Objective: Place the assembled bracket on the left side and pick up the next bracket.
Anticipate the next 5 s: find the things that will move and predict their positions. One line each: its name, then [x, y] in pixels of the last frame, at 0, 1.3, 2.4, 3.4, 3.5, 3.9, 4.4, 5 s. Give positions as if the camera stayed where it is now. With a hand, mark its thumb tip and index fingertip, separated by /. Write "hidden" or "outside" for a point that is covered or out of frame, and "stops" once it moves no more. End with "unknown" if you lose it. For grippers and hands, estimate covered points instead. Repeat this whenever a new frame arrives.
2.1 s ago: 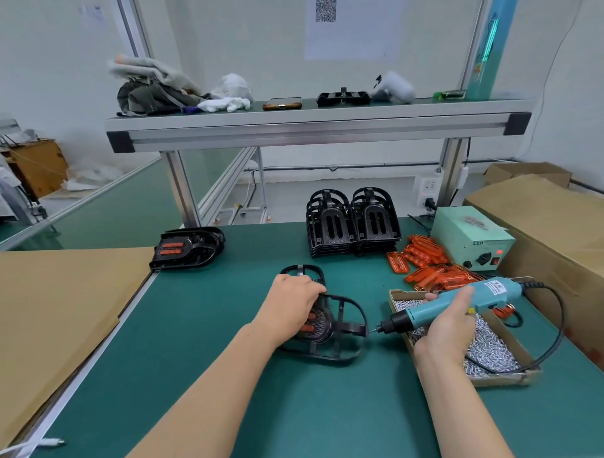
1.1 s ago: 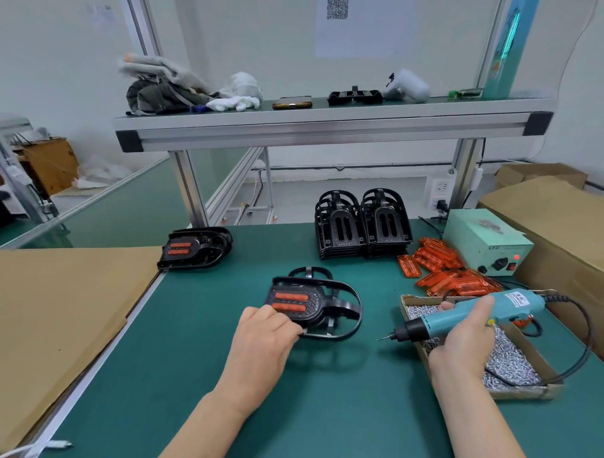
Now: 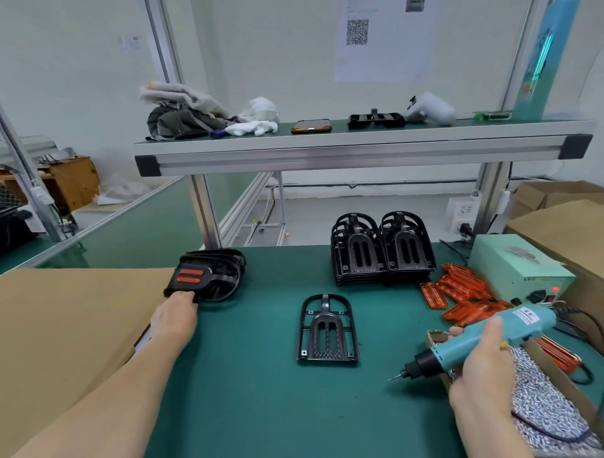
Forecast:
teal electric screwdriver: [481, 340] [511, 316] [493, 309] [487, 332] [490, 333] [491, 333] [480, 340] [479, 341]
black plastic bracket: [327, 330] [327, 330] [327, 330] [327, 330] [338, 311] [367, 317] [396, 354] [401, 392]
cardboard tray of screws: [522, 392] [515, 402] [292, 415] [249, 393] stops
left hand: [190, 303]/[191, 303] [454, 395]/[439, 379] [241, 392]/[236, 390] [367, 341]/[323, 300] [357, 343]/[326, 302] [365, 335]/[351, 318] [365, 314]/[374, 335] [360, 350]/[376, 351]
right hand: [511, 313]/[486, 315] [481, 303]/[513, 302] [507, 288]/[491, 292] [501, 310]/[482, 316] [505, 312]/[484, 318] [509, 313]/[487, 316] [494, 310]/[471, 314] [488, 309]/[465, 318]

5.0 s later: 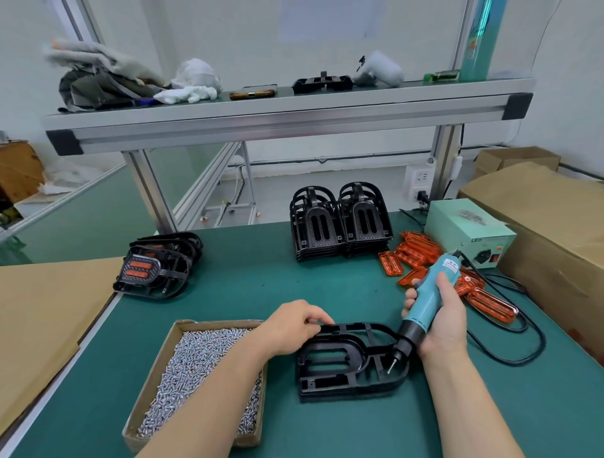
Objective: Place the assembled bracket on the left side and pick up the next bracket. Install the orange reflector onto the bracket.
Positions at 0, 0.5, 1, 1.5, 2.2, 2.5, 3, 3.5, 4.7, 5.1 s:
orange reflector: [390, 263] [390, 263] [390, 263] [385, 273] [354, 297] [343, 314] [327, 349] [323, 366] [336, 366] [331, 370]
left hand: [317, 323]/[333, 322] [319, 323]/[332, 315] [374, 285]/[391, 274] [381, 286]/[382, 282] [343, 310]/[346, 293] [330, 326]/[335, 302] [310, 348]/[322, 328] [313, 353]/[317, 337] [333, 353]/[344, 349] [252, 385]/[247, 376]

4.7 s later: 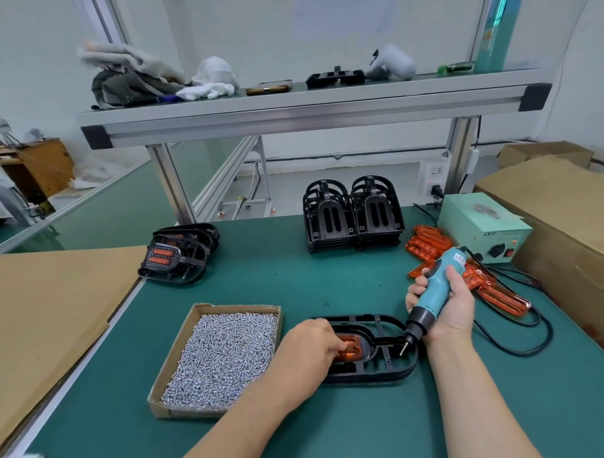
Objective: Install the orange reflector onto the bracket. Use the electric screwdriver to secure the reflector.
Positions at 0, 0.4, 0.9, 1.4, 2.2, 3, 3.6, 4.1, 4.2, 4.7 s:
teal electric screwdriver: [435, 293] [433, 293] [431, 293] [431, 293] [436, 277] [428, 262] [433, 264] [429, 270] [430, 269] [431, 264]
cardboard tray of screws: [222, 359] [221, 358] [232, 332] [244, 304] stops
small silver screw: hidden hidden hidden hidden hidden [339, 321] [344, 321] [343, 327] [342, 329] [358, 338]
left hand: [339, 336]/[349, 334] [261, 360]/[258, 353] [263, 343]/[248, 339] [254, 312]/[265, 315] [300, 304]/[297, 300] [340, 334]/[334, 325] [341, 330]/[339, 326] [336, 332]/[339, 298] [344, 339]/[339, 294] [352, 358]/[350, 342]
right hand: [441, 264]/[425, 272] [441, 263]/[423, 271] [440, 263]/[423, 271] [439, 262]/[423, 270] [437, 244]/[426, 255] [418, 232]/[425, 240] [424, 236]/[430, 244] [418, 243]/[425, 253] [419, 244]/[428, 253] [410, 245]/[417, 247]

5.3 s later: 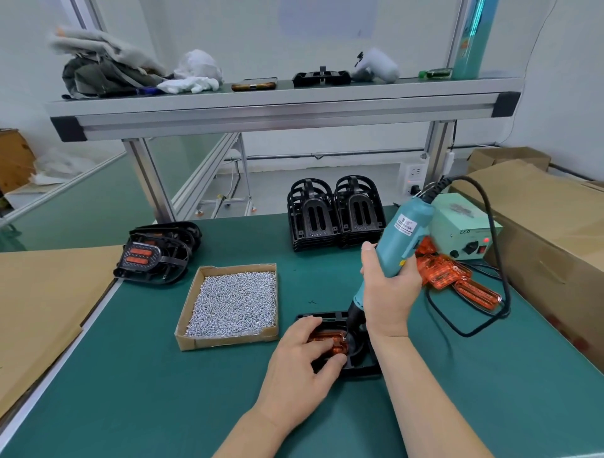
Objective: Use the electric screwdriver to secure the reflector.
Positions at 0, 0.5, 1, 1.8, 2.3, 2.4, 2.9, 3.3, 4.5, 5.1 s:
teal electric screwdriver: [389, 258] [389, 259] [427, 251] [435, 290] [425, 285] [423, 286] [424, 284] [425, 285] [424, 274] [413, 262]
orange reflector: hidden hidden hidden [406, 265] [406, 265] [406, 265] [398, 265] [362, 277] [335, 287] [335, 287]
left hand: [342, 356]/[337, 341] [345, 356]/[340, 338] [344, 357]/[340, 341] [357, 281]/[365, 282] [384, 268]/[394, 254] [387, 268]/[394, 256] [394, 275]/[389, 273] [369, 285]/[354, 284] [285, 290]/[277, 281] [316, 307]/[318, 298]
right hand: [368, 242]/[376, 249] [366, 244]/[373, 256] [411, 225]/[414, 236] [445, 261]/[434, 271] [433, 260]/[421, 267] [433, 259]/[420, 268] [431, 256]/[417, 265] [432, 257]/[418, 267] [431, 242]/[417, 253] [412, 229]/[410, 237]

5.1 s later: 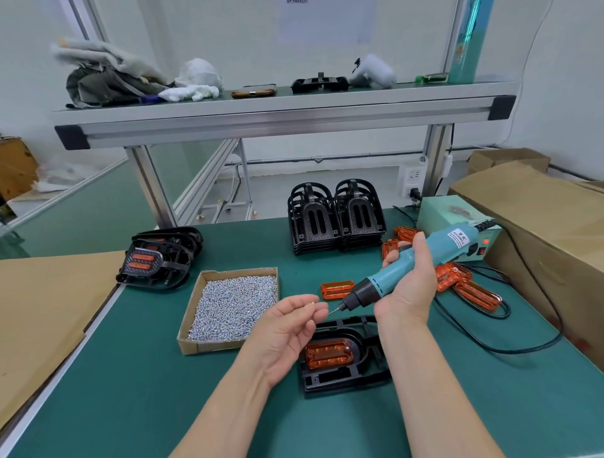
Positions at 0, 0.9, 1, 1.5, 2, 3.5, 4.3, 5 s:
teal electric screwdriver: [412, 264] [406, 262] [408, 262] [405, 264] [401, 276] [342, 264] [349, 263] [425, 306]
left hand: [317, 310]/[319, 302] [322, 328]/[321, 319] [321, 329]/[320, 319] [319, 329]/[318, 323] [316, 326]/[317, 323] [331, 378]/[290, 312] [332, 379]/[294, 313] [342, 398]/[335, 358]
right hand: [411, 231]/[409, 239] [398, 230]/[399, 238] [399, 230]/[400, 238] [396, 233]/[397, 243] [399, 244]/[402, 255] [320, 252]/[326, 263] [328, 250]/[334, 264] [419, 274]/[419, 283]

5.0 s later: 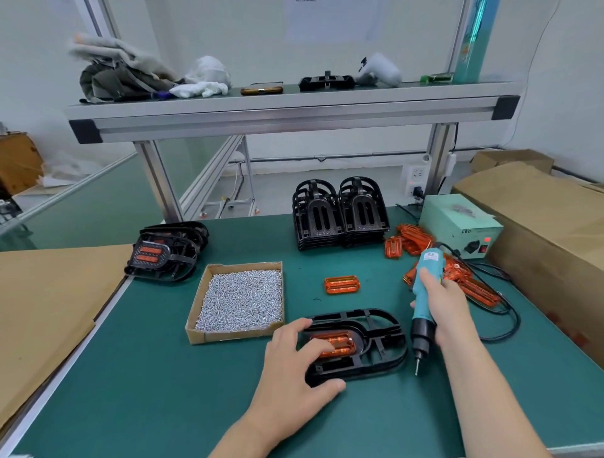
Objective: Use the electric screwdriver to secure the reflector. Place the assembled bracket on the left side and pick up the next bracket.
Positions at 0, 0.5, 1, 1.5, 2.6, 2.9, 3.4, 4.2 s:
teal electric screwdriver: [427, 300] [417, 316] [418, 316] [417, 309] stops
black plastic bracket: [354, 344] [353, 341] [359, 329] [334, 297] [312, 272] [267, 258] [165, 259] [163, 272]
orange reflector: [333, 344] [336, 342] [335, 327] [310, 294] [289, 270] [247, 256] [149, 259] [148, 269]
left hand: [345, 386]/[339, 348] [351, 380]/[340, 366] [344, 367]/[341, 351] [308, 316]/[313, 302] [302, 303]/[302, 303] [252, 291]/[256, 290] [157, 285]/[161, 282] [149, 306]/[156, 292]
right hand: [422, 269]/[421, 279] [410, 287]/[425, 286] [421, 288]/[422, 274] [381, 310]/[357, 273] [348, 284]/[341, 289] [330, 277]/[320, 290] [317, 304]/[312, 302] [314, 309]/[308, 303]

